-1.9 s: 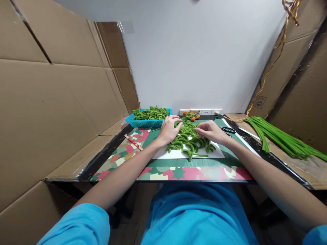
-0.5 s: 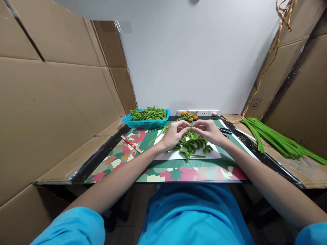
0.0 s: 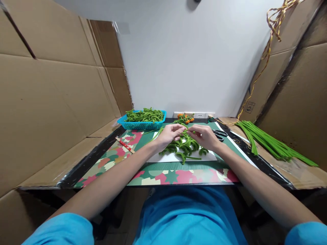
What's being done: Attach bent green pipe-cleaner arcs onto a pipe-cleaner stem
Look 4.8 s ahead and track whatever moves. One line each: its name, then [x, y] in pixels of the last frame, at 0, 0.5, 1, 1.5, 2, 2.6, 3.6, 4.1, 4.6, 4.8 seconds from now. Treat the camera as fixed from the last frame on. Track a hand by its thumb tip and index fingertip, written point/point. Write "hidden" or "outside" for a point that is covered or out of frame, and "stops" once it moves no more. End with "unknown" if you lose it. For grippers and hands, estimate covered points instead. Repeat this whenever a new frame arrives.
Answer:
right hand: [188, 133]/[187, 135] [189, 131]/[188, 133] [190, 132]/[190, 136] [191, 130]/[190, 135] [191, 129]/[190, 132] [190, 127]/[191, 128] [188, 127]/[190, 131] [187, 127]/[188, 127] [188, 130]/[189, 130] [187, 129]/[189, 131]

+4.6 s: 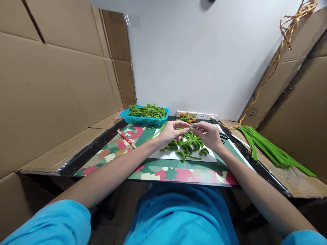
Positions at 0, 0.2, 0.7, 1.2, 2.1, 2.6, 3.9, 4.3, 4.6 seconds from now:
left hand: [192, 129]/[191, 127] [193, 129]/[189, 126] [191, 128]/[188, 124] [191, 126]/[188, 122] [190, 131]/[182, 125] [192, 132]/[179, 120] [188, 131]/[174, 118] stops
right hand: [191, 129]/[191, 130] [190, 128]/[192, 130] [190, 127]/[191, 129] [189, 128]/[191, 129] [192, 132]/[189, 131] [189, 131]/[190, 137] [187, 130]/[187, 132] [189, 129]/[189, 135] [190, 128]/[190, 133]

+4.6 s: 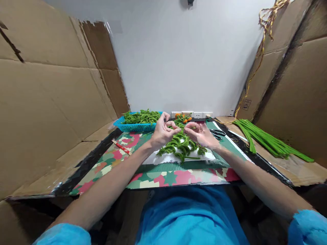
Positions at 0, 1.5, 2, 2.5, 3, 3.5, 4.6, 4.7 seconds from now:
left hand: [185, 132]/[168, 121] [186, 131]/[170, 124] [184, 127]/[180, 126] [188, 130]/[183, 132] [190, 131]/[186, 133] [190, 129]/[186, 131] [188, 133]/[185, 139] [186, 133]/[185, 138]

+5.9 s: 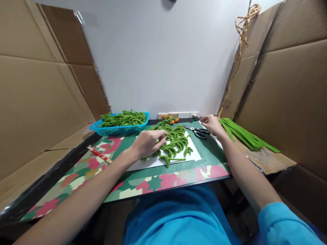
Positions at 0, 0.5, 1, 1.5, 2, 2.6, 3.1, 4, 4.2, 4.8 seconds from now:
long green pipe cleaner: hidden hidden hidden hidden hidden hidden [238, 131] [174, 124] [174, 124] [175, 108]
left hand: [166, 138]/[167, 138] [166, 138]/[166, 139] [164, 139]/[163, 141] [164, 140]/[164, 142] [164, 140]/[163, 142] [164, 140]/[165, 141] [164, 140]/[164, 141] [166, 130]/[167, 131] [164, 128]/[164, 134] [170, 128]/[173, 127]
right hand: [202, 125]/[200, 124] [226, 129]/[225, 125] [223, 129]/[225, 126] [223, 130]/[227, 126] [225, 130]/[227, 126] [220, 129]/[224, 126] [224, 126]/[226, 124] [182, 122]/[174, 116] [181, 122]/[175, 119] [185, 115]/[173, 109]

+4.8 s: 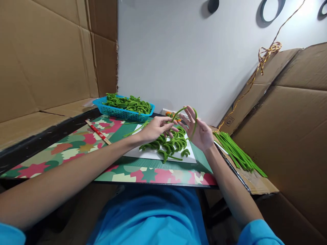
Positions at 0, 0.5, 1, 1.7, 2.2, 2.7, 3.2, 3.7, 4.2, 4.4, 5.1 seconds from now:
long green pipe cleaner: [188, 108] [184, 119] [186, 124] [184, 127] [183, 128] [182, 130] [181, 130] [182, 131] [181, 135] [180, 138] [179, 141]
left hand: [178, 124]/[179, 125] [184, 136]/[183, 139] [184, 144]/[181, 146] [184, 143]/[181, 145] [184, 145]/[179, 148] [184, 147]/[178, 150] [184, 145]/[177, 146] [185, 144]/[181, 148] [182, 149]/[175, 151] [182, 152]/[175, 154] [182, 157]/[176, 159]
right hand: [196, 116]/[186, 108] [190, 119]/[183, 109] [187, 122]/[183, 117] [186, 123]/[183, 121] [185, 123]/[182, 121] [181, 126]/[178, 124] [180, 126]/[177, 123] [182, 125]/[179, 122] [185, 122]/[180, 122] [184, 123]/[180, 123] [180, 125]/[176, 126]

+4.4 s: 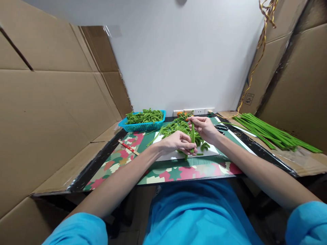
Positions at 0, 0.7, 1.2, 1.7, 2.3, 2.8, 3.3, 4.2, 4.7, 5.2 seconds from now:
left hand: [197, 146]/[193, 149] [198, 151]/[195, 154] [198, 149]/[193, 151] [196, 142]/[195, 144] [196, 143]/[197, 143] [195, 142]/[196, 140] [195, 147]/[201, 142] [196, 157]/[194, 157] [197, 152]/[198, 153] [198, 143]/[199, 145]
right hand: [191, 118]/[189, 119] [188, 121]/[186, 123] [191, 119]/[189, 120] [198, 111]/[194, 117] [195, 122]/[186, 116] [196, 118]/[189, 116] [200, 113]/[190, 116] [193, 121]/[190, 121] stops

